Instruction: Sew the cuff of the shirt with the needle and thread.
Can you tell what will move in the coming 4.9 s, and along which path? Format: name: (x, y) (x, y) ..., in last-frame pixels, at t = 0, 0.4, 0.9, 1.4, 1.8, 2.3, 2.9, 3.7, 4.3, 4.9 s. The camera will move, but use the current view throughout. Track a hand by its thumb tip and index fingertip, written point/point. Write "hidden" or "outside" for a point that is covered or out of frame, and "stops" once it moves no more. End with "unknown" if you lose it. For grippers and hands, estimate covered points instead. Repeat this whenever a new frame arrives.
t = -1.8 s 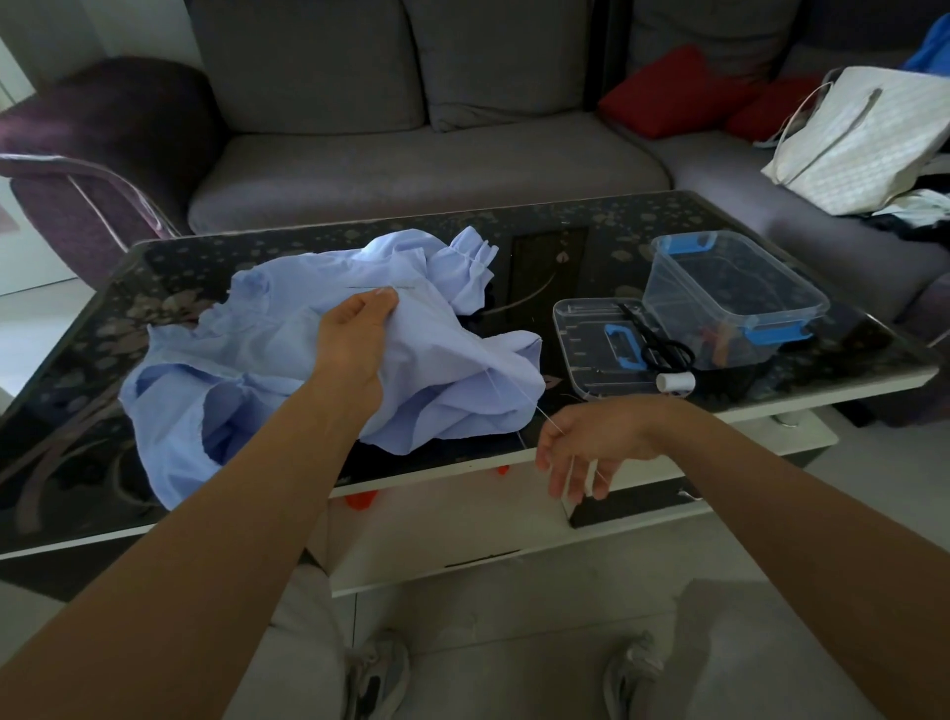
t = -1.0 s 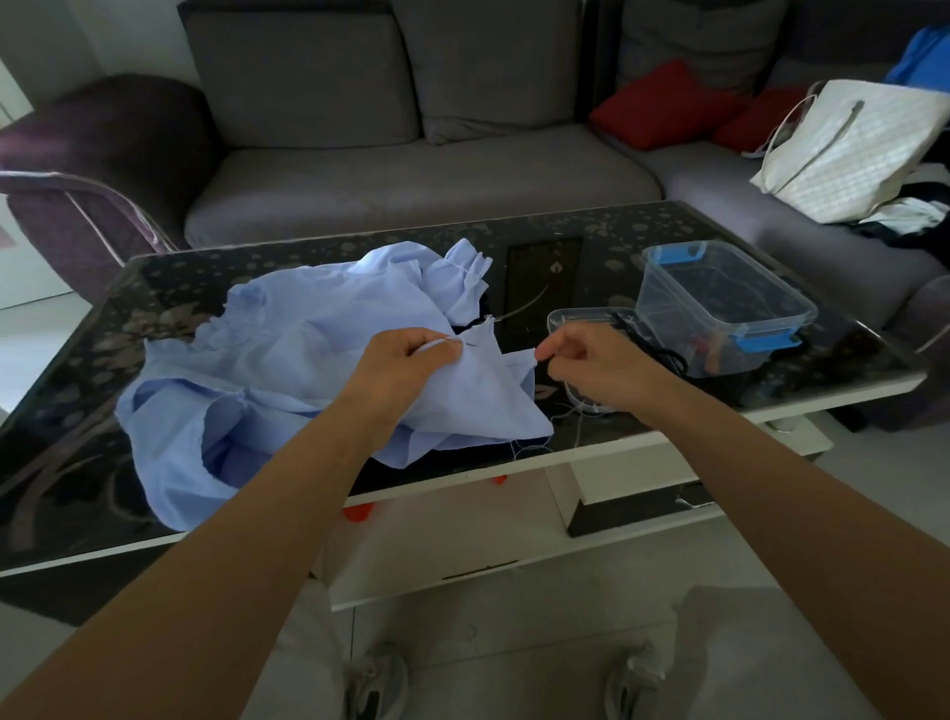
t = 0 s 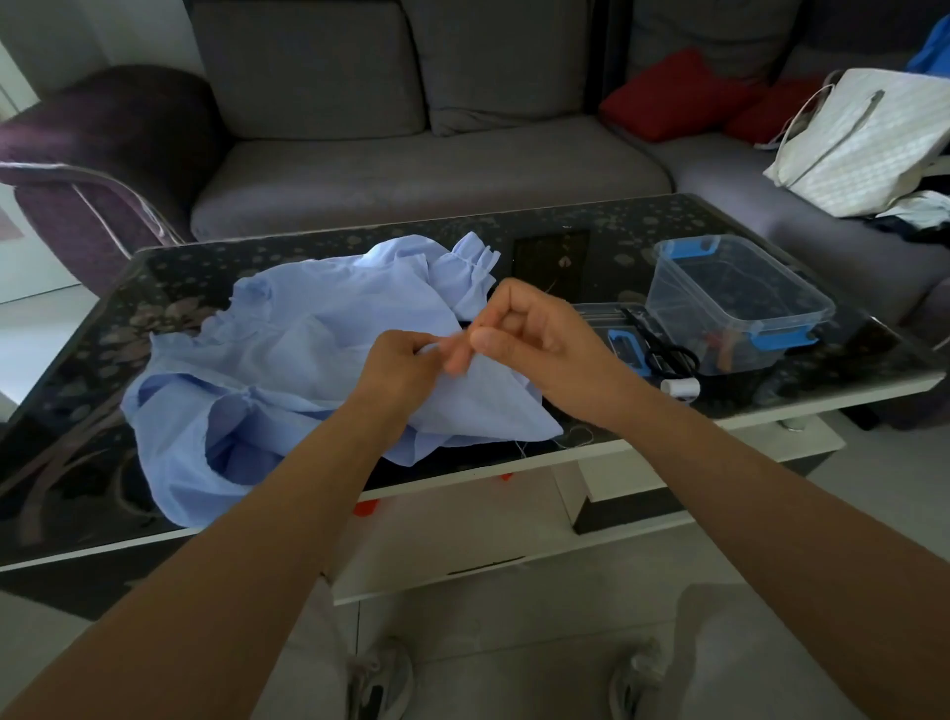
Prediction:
needle with white thread: (466, 338) (526, 470) (479, 340) (494, 478) (496, 368) (491, 353) (510, 347) (490, 366) (538, 310) (566, 301)
left hand: (456, 345)/(463, 374) (443, 316)/(446, 328) (472, 320)/(471, 326) (462, 309)/(452, 311) (466, 306)/(454, 317) (457, 303)/(436, 304) (455, 315)/(455, 323) (473, 314)/(471, 317) (472, 317)/(477, 330) (456, 330)/(457, 340)
right hand: (470, 342)/(472, 348) (533, 495)/(530, 507) (466, 338)/(482, 339) (490, 495)/(486, 497) (484, 374)/(493, 376) (466, 355)/(470, 358) (501, 352)/(498, 357) (476, 370)/(480, 378) (517, 321)/(515, 302) (537, 300)/(535, 318)

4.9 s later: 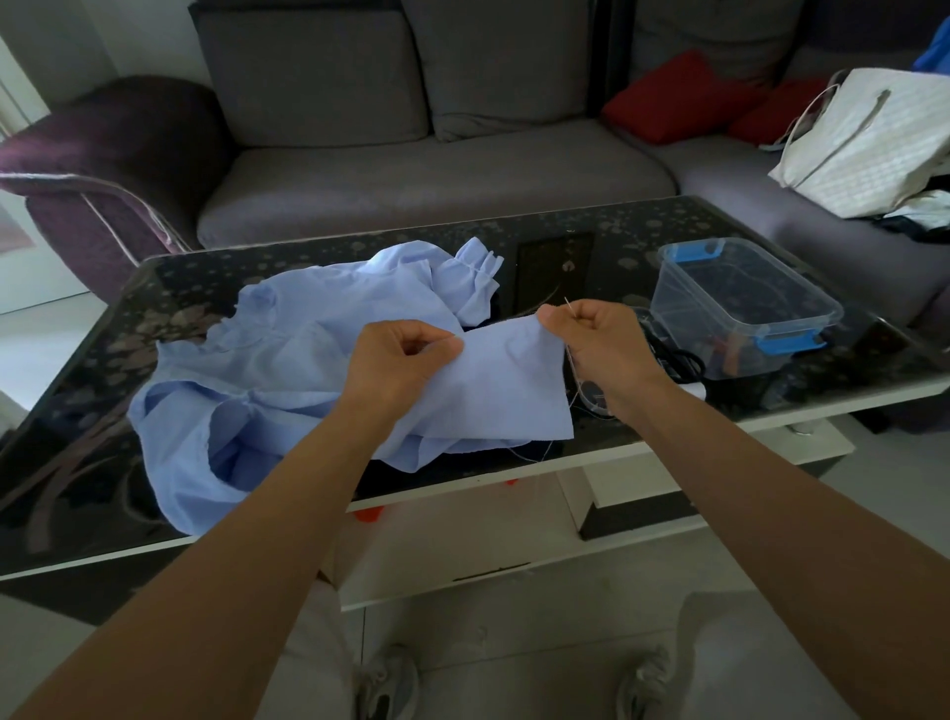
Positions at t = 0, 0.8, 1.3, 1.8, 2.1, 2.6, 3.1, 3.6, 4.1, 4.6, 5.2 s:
needle with white thread: (568, 307) (521, 348) (503, 335) (501, 354) (497, 355) (501, 368) (498, 361) (499, 360) (497, 360) (489, 350) (487, 335)
left hand: (458, 337)/(460, 347) (479, 350)/(484, 349) (473, 341)/(480, 347) (470, 340)/(478, 347) (468, 342)/(476, 346) (472, 352)/(484, 355) (478, 355)/(478, 361) (475, 356)/(479, 364) (478, 358)/(487, 371) (488, 354)/(496, 359) (468, 332)/(475, 339)
right hand: (540, 307)/(538, 325) (490, 354)/(492, 360) (514, 345)/(504, 338) (511, 349)/(492, 342) (512, 352)/(490, 346) (509, 371)/(483, 330) (506, 366)/(503, 377) (513, 361)/(494, 360) (512, 357)/(493, 362) (497, 349)/(497, 359) (500, 334)/(498, 323)

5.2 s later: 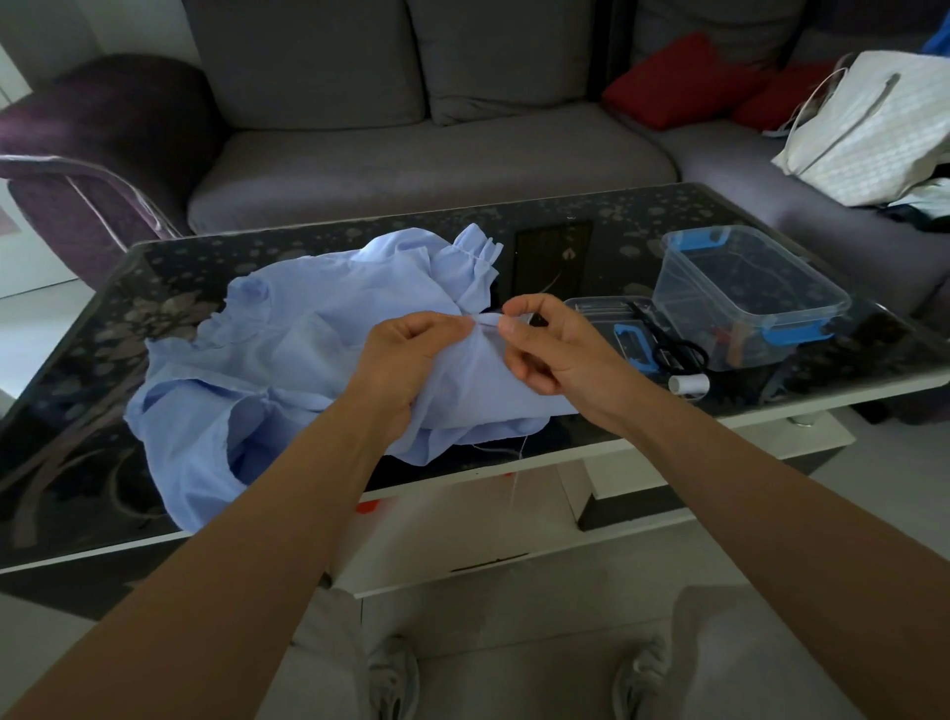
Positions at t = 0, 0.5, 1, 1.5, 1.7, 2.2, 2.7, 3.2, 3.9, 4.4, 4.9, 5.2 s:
needle with white thread: (487, 325) (394, 303) (425, 316) (488, 345) (479, 342) (495, 352) (498, 350) (498, 349) (497, 374) (485, 416) (494, 391) (494, 346)
left hand: (467, 322)/(475, 329) (382, 289)/(384, 315) (418, 306)/(418, 327) (466, 335)/(472, 351) (464, 332)/(468, 347) (476, 345)/(483, 357) (488, 350)/(489, 358) (491, 346)/(497, 364) (491, 341)/(500, 368) (441, 328)/(442, 360) (440, 318)/(442, 346) (477, 326)/(472, 339)
right hand: (501, 324)/(498, 312) (553, 466)/(554, 478) (553, 469)/(555, 452) (503, 338)/(507, 343) (533, 388)/(546, 392) (518, 351)/(515, 344) (515, 351)/(509, 358) (505, 346)/(498, 346) (496, 361)/(490, 359) (481, 432)/(477, 435) (493, 408)/(485, 410) (468, 352)/(486, 354)

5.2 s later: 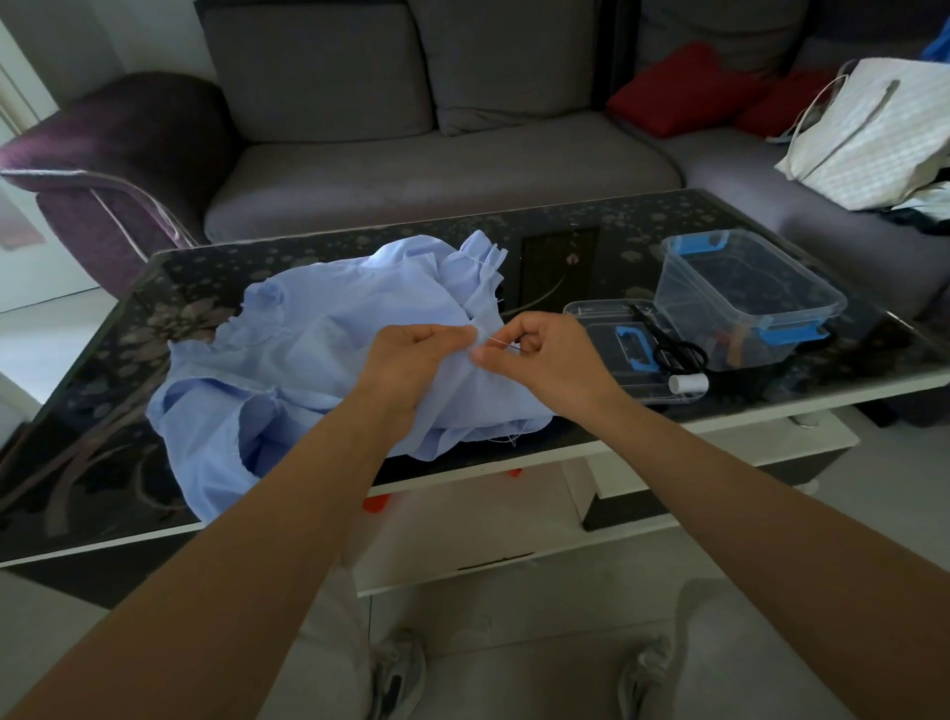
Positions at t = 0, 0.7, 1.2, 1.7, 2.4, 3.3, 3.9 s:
needle with white thread: (497, 344) (521, 390) (502, 344) (519, 428) (498, 379) (550, 332) (552, 335)
right hand: (472, 350)/(489, 353) (510, 403)/(505, 402) (484, 344)/(490, 348) (511, 441)/(510, 442) (483, 383)/(485, 389) (530, 332)/(532, 344) (530, 337)/(529, 347)

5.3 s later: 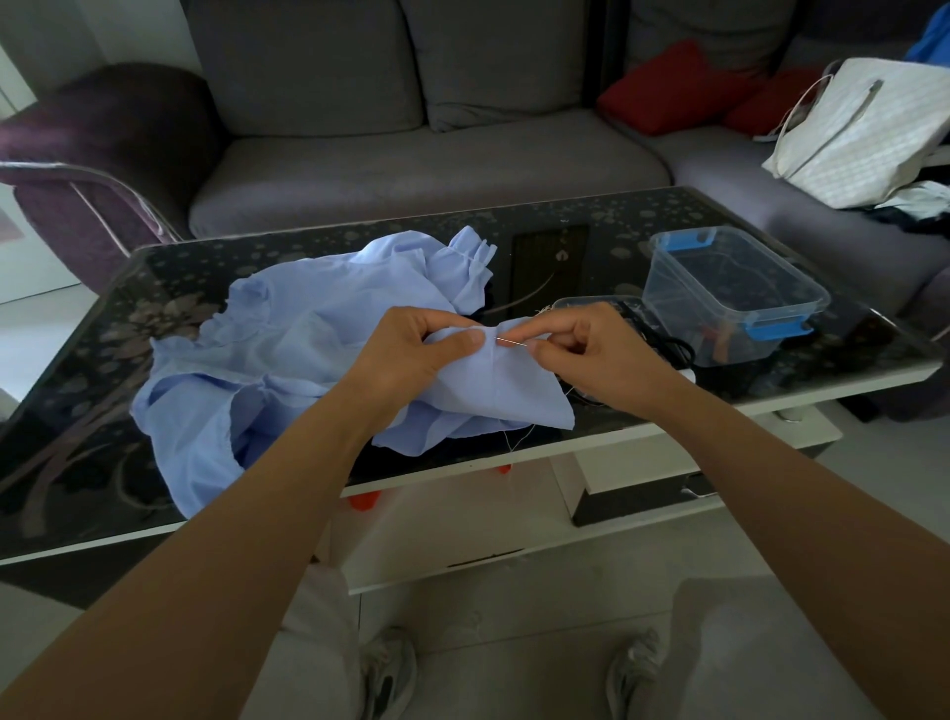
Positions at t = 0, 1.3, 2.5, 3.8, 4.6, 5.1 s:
needle with white thread: (512, 341) (509, 351) (501, 353) (481, 359) (501, 342) (498, 491)
left hand: (476, 329)/(481, 331) (478, 343)/(487, 348) (491, 348)/(501, 359) (484, 342)/(488, 363) (471, 316)/(460, 319) (465, 312)/(453, 315)
right hand: (533, 338)/(501, 330) (530, 348)/(511, 356) (505, 346)/(509, 357) (483, 346)/(482, 349) (475, 349)/(485, 345) (495, 511)/(493, 508)

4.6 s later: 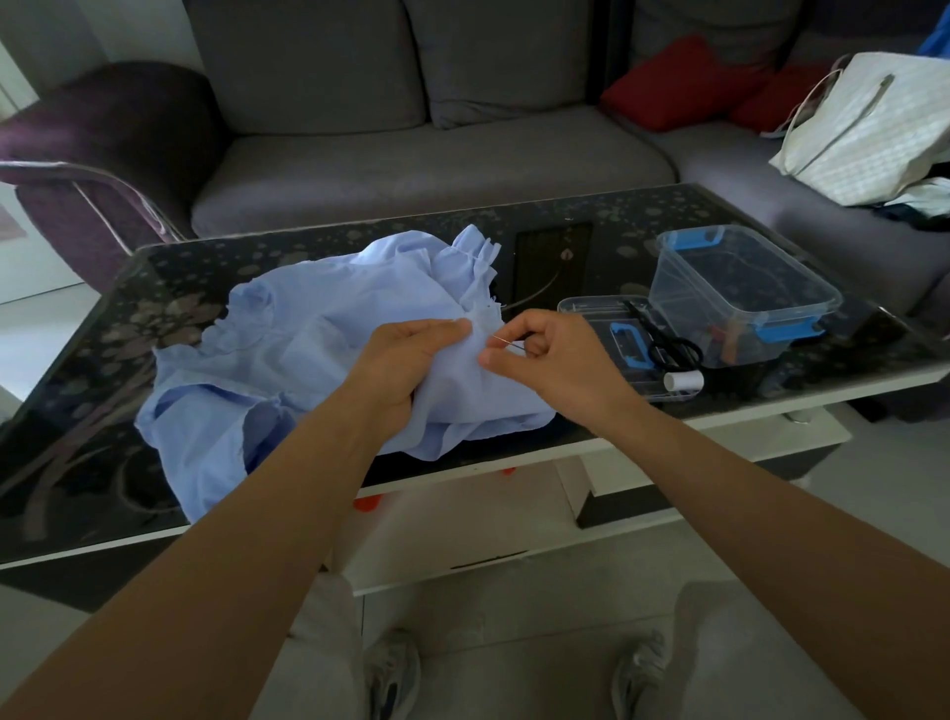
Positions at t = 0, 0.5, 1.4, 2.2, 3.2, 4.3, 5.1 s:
needle with white thread: (506, 344) (503, 498) (481, 416) (504, 339) (551, 328) (533, 342) (517, 347)
left hand: (476, 318)/(464, 321) (469, 314)/(457, 316) (482, 320)/(472, 321) (478, 326)/(477, 329) (470, 336)/(476, 349) (488, 343)/(492, 347) (482, 341)/(489, 343)
right hand: (479, 352)/(490, 347) (500, 518)/(498, 516) (468, 425)/(474, 426) (485, 339)/(494, 346) (534, 334)/(532, 342) (509, 350)/(510, 357) (529, 344)/(510, 349)

